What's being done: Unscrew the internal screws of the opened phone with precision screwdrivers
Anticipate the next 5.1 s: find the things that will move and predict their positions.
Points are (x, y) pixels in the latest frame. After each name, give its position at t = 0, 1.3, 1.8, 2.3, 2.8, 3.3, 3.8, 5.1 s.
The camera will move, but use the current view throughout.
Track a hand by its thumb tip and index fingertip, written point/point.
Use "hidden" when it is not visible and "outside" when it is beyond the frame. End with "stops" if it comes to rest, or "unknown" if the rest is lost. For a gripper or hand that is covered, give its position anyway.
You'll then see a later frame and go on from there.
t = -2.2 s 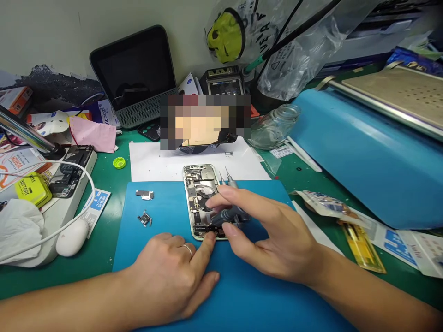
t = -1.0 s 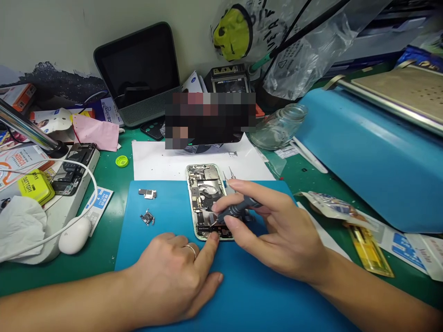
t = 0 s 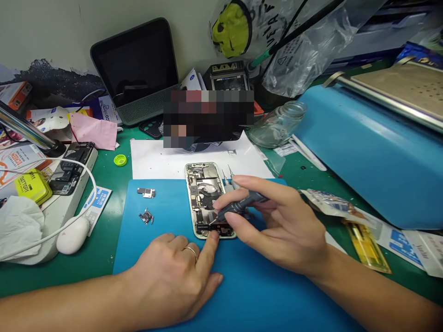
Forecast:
dark gray precision screwdriver: (237, 207) (218, 211) (226, 206) (230, 203) (232, 201) (233, 201) (230, 204) (236, 202)
right hand: (229, 212)/(233, 179) (212, 217)/(212, 201) (219, 214)/(224, 194) (220, 212)/(228, 190) (222, 209)/(230, 185) (227, 210)/(239, 172) (223, 211)/(228, 174) (223, 217)/(233, 173)

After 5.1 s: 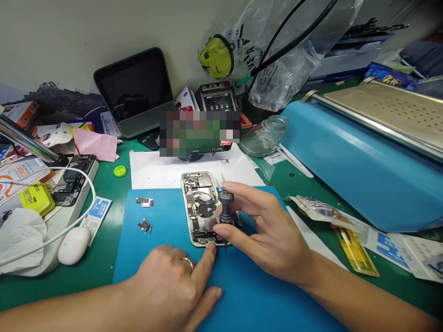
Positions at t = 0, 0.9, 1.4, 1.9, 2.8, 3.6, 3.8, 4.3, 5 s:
right hand: (216, 225)/(221, 184) (215, 224)/(211, 191) (218, 224)/(215, 190) stops

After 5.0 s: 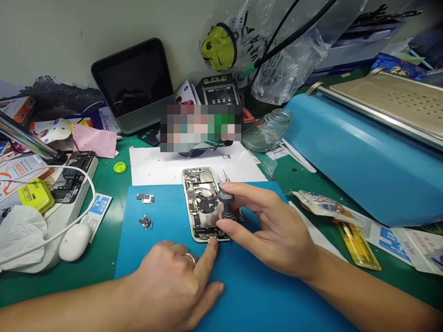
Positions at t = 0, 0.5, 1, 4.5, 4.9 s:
dark gray precision screwdriver: (227, 208) (228, 209) (227, 208) (252, 194) (280, 212)
white charging cable: (94, 192) (94, 192) (94, 192) (117, 103) (113, 200)
right hand: (220, 220)/(219, 185) (220, 220)/(220, 186) (219, 219)/(220, 186) (238, 178)/(231, 169) (181, 269)/(149, 223)

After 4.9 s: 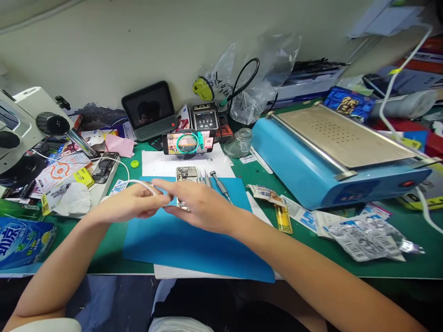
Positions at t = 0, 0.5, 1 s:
white charging cable: (133, 182) (124, 188) (115, 200)
left hand: (172, 200)/(145, 215) (142, 236)/(118, 261) (93, 138)/(93, 139)
right hand: (166, 208)/(152, 184) (121, 213)/(118, 218) (110, 239)/(105, 237)

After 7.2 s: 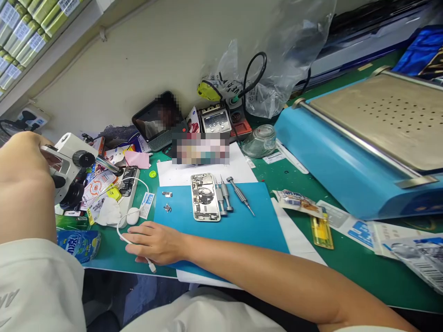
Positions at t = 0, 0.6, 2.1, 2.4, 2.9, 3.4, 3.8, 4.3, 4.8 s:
white charging cable: (125, 216) (128, 216) (127, 235) (148, 210) (123, 256) (136, 246) (132, 237) (154, 210) (139, 270)
left hand: (68, 132)/(64, 129) (91, 112)/(82, 109) (123, 218)/(120, 214) (111, 224)/(118, 215) (131, 235)/(114, 220) (126, 227)/(120, 219) (117, 228)/(113, 219) (124, 220)/(117, 233) (145, 265)/(136, 280)
right hand: (136, 262)/(127, 250) (138, 257)/(132, 247) (150, 233)/(137, 232) (128, 254)/(124, 253) (105, 217)/(101, 225) (129, 203)/(130, 208) (164, 174)/(156, 191) (161, 186)/(165, 202) (125, 213)/(136, 224)

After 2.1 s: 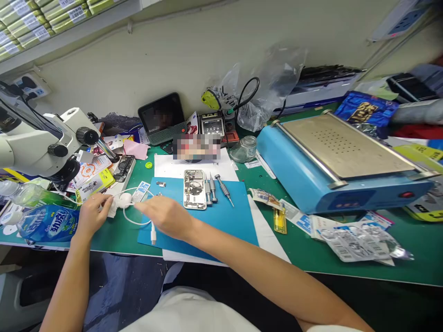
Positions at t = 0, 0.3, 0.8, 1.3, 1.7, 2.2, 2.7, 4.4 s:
white charging cable: (125, 208) (142, 194) (118, 228) (127, 224) (133, 206) (154, 187) (133, 239) (114, 202)
left hand: (115, 200)/(112, 196) (106, 200)/(113, 193) (122, 215)/(107, 199) (117, 209)/(111, 201) (107, 209)/(103, 200) (120, 197)/(111, 210) (140, 234)/(129, 249) unknown
right hand: (146, 209)/(134, 207) (119, 230)/(113, 230) (106, 189)/(98, 198) (131, 178)/(128, 186) (175, 150)/(163, 166) (172, 159)/(169, 176) (125, 187)/(133, 201) (116, 206)/(119, 214)

